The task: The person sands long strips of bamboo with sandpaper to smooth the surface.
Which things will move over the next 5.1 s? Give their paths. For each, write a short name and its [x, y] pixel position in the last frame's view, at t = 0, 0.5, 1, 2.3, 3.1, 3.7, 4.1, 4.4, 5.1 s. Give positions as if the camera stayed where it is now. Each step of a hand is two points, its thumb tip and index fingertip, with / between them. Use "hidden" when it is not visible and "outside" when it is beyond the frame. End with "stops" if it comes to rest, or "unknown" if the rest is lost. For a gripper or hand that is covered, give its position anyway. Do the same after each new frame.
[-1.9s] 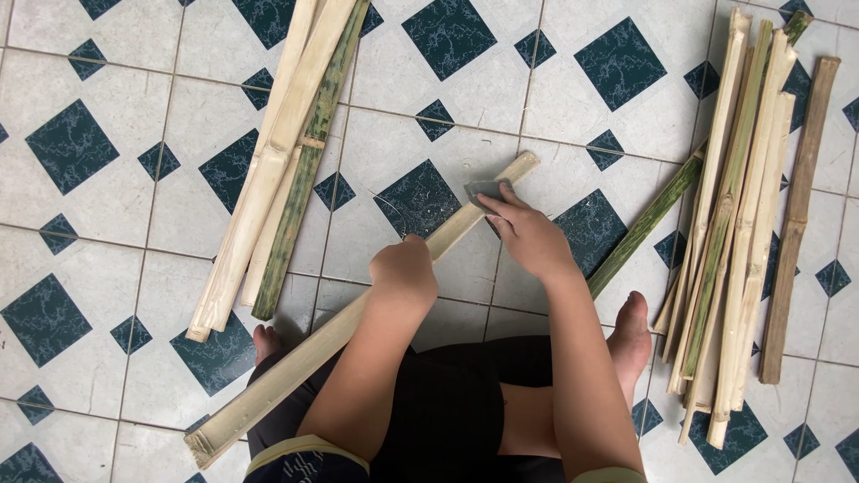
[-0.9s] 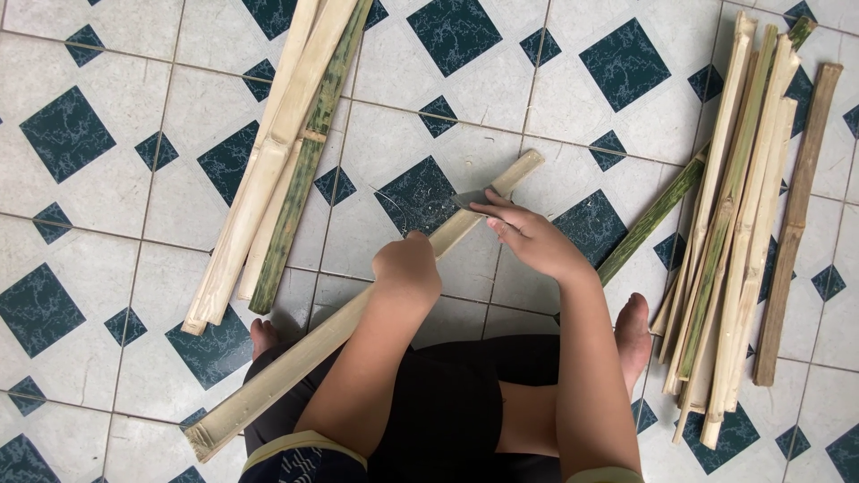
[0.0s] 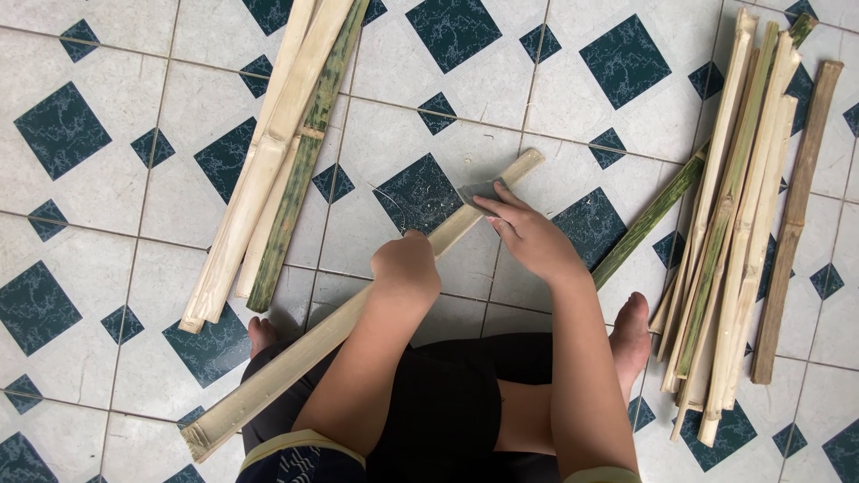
gray piece of sandpaper: [479, 195] [466, 201] [465, 204] [483, 190] [478, 197] [469, 203] [481, 197] [481, 198] [471, 203]

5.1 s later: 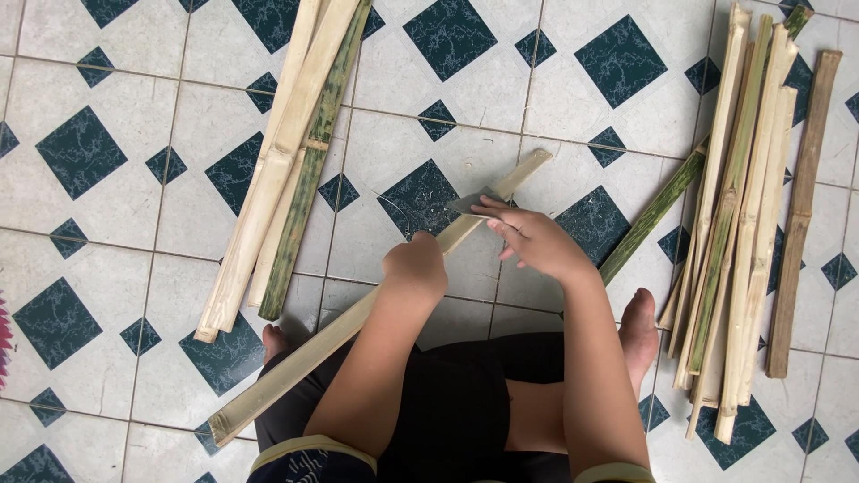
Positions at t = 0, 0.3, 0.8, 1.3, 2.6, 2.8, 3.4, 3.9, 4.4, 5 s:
gray piece of sandpaper: [468, 204] [480, 199] [469, 202] [478, 188] [449, 196] [458, 192] [454, 196] [462, 183] [462, 182] [476, 170]
left hand: [430, 268]/[420, 256] [429, 267]/[420, 253] [429, 263]/[423, 254] [426, 249]/[418, 227] [417, 257]/[420, 242] [414, 259]/[418, 245] [421, 259]/[421, 241] [421, 256]/[418, 240] [427, 247]/[411, 244] [410, 249]/[415, 223]
right hand: [492, 217]/[474, 211] [499, 217]/[478, 205] [491, 218]/[470, 208] [497, 213]/[471, 185] [472, 219]/[444, 195] [483, 219]/[456, 186] [479, 215]/[449, 195] [477, 201]/[459, 184] [481, 201]/[463, 194] [491, 199]/[473, 175]

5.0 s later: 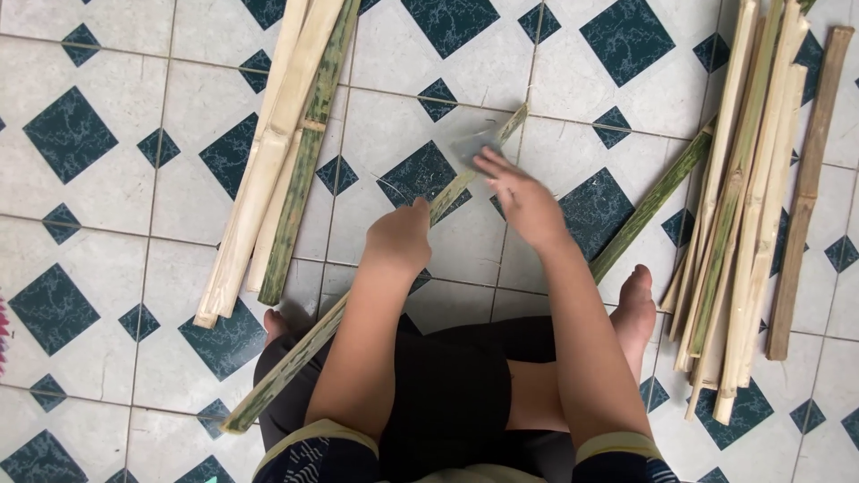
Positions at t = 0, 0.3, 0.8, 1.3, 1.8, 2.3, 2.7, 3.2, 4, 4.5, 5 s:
split bamboo strip, pale inside and mottled green outside: [384, 262] [401, 232] [421, 244] [426, 224] [395, 212] [398, 211] [398, 214] [397, 213] [431, 204] [448, 255] [400, 304]
gray piece of sandpaper: [476, 150] [479, 154] [470, 198] [504, 195] [463, 191] [457, 190] [462, 199] [455, 204] [500, 205] [530, 252] [514, 282]
left hand: [411, 232]/[417, 207] [421, 204]/[428, 190] [436, 238]/[439, 213] [446, 227]/[431, 216] [431, 214]/[415, 214] [420, 223]/[418, 204] [420, 226]/[416, 209] [421, 219]/[413, 205] [404, 243]/[416, 231] [433, 326]/[416, 344] [392, 425]/[379, 365]
right hand: [492, 179]/[473, 156] [488, 190]/[474, 158] [501, 212]/[478, 196] [510, 209]/[492, 199] [485, 214]/[458, 190] [460, 215]/[436, 182] [476, 208]/[450, 189] [473, 219]/[448, 188] [505, 201]/[498, 191] [535, 240]/[529, 233] [516, 284]/[510, 268]

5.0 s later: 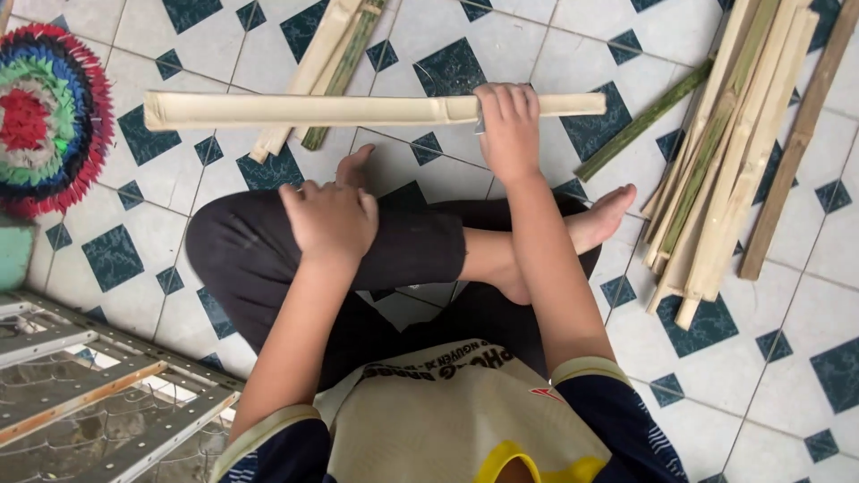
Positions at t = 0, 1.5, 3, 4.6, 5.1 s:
split bamboo strip, pale inside and mottled green outside: [383, 111] [553, 223] [463, 149] outside outside
gray piece of sandpaper: [482, 114] [606, 266] [542, 176] hidden hidden
left hand: [354, 194]/[352, 141] [482, 172]/[467, 154] [399, 156]/[404, 172] outside outside
right hand: [486, 123]/[477, 92] [614, 257]/[609, 241] [543, 182]/[538, 141] unknown

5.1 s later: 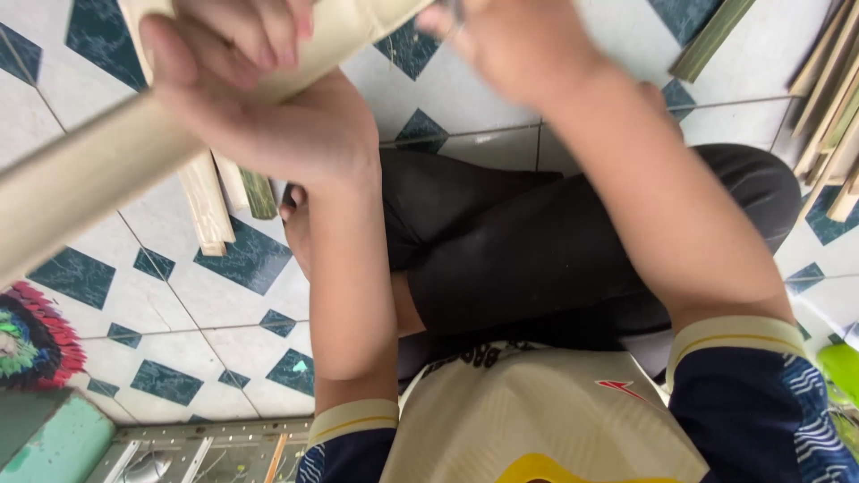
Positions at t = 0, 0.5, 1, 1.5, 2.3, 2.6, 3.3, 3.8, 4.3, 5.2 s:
split bamboo strip, pale inside and mottled green outside: [242, 85] [179, 124] [179, 115] [161, 129] [113, 89] [99, 80] [110, 89] [192, 121] [175, 88] [226, 101]
gray piece of sandpaper: hidden [432, 6] [391, 19] outside outside outside outside [421, 1] outside outside
left hand: [165, 37]/[230, 69] [94, 78]/[197, 98] [100, 94]/[195, 101] [128, 140]/[160, 90] [94, 129]/[109, 35] [75, 127]/[93, 37] [160, 59]/[133, 28] [238, 33]/[286, 50] [107, 39]/[257, 2] [222, 10]/[299, 20]

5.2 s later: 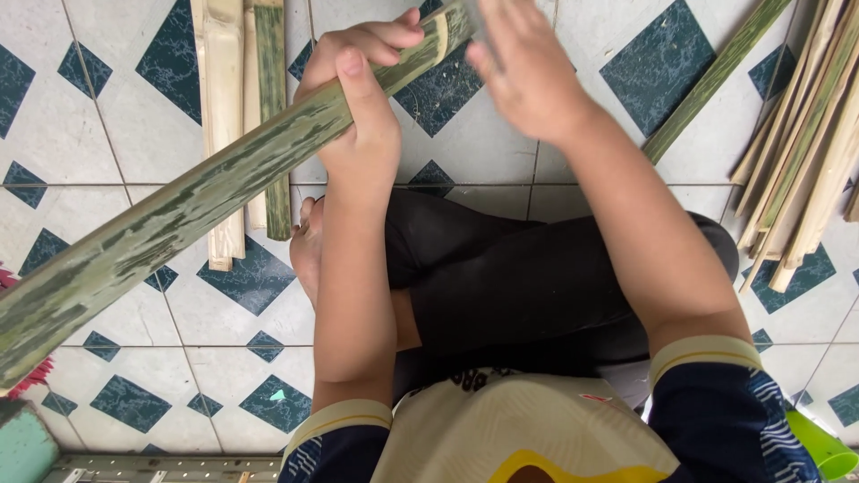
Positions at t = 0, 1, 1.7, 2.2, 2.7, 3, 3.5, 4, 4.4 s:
split bamboo strip, pale inside and mottled green outside: [329, 110] [277, 92] [271, 124] [267, 130] [256, 128] stops
gray piece of sandpaper: [483, 30] [457, 44] [459, 30] [434, 48] [449, 35] [443, 39] [433, 55] [438, 42] [437, 49]
left hand: [349, 47]/[392, 60] [222, 80]/[320, 78] [250, 81]/[294, 142] [250, 87]/[303, 145] [220, 81]/[292, 137] [208, 79]/[284, 129] [205, 79]/[284, 131] [209, 75]/[285, 136] [215, 67]/[286, 132]
right hand: [470, 45]/outside [456, 71]/outside [464, 51]/outside [443, 77]/outside [451, 58]/outside [440, 70]/outside [437, 80]/[428, 7] [442, 72]/[429, 12] [449, 91]/[414, 28]

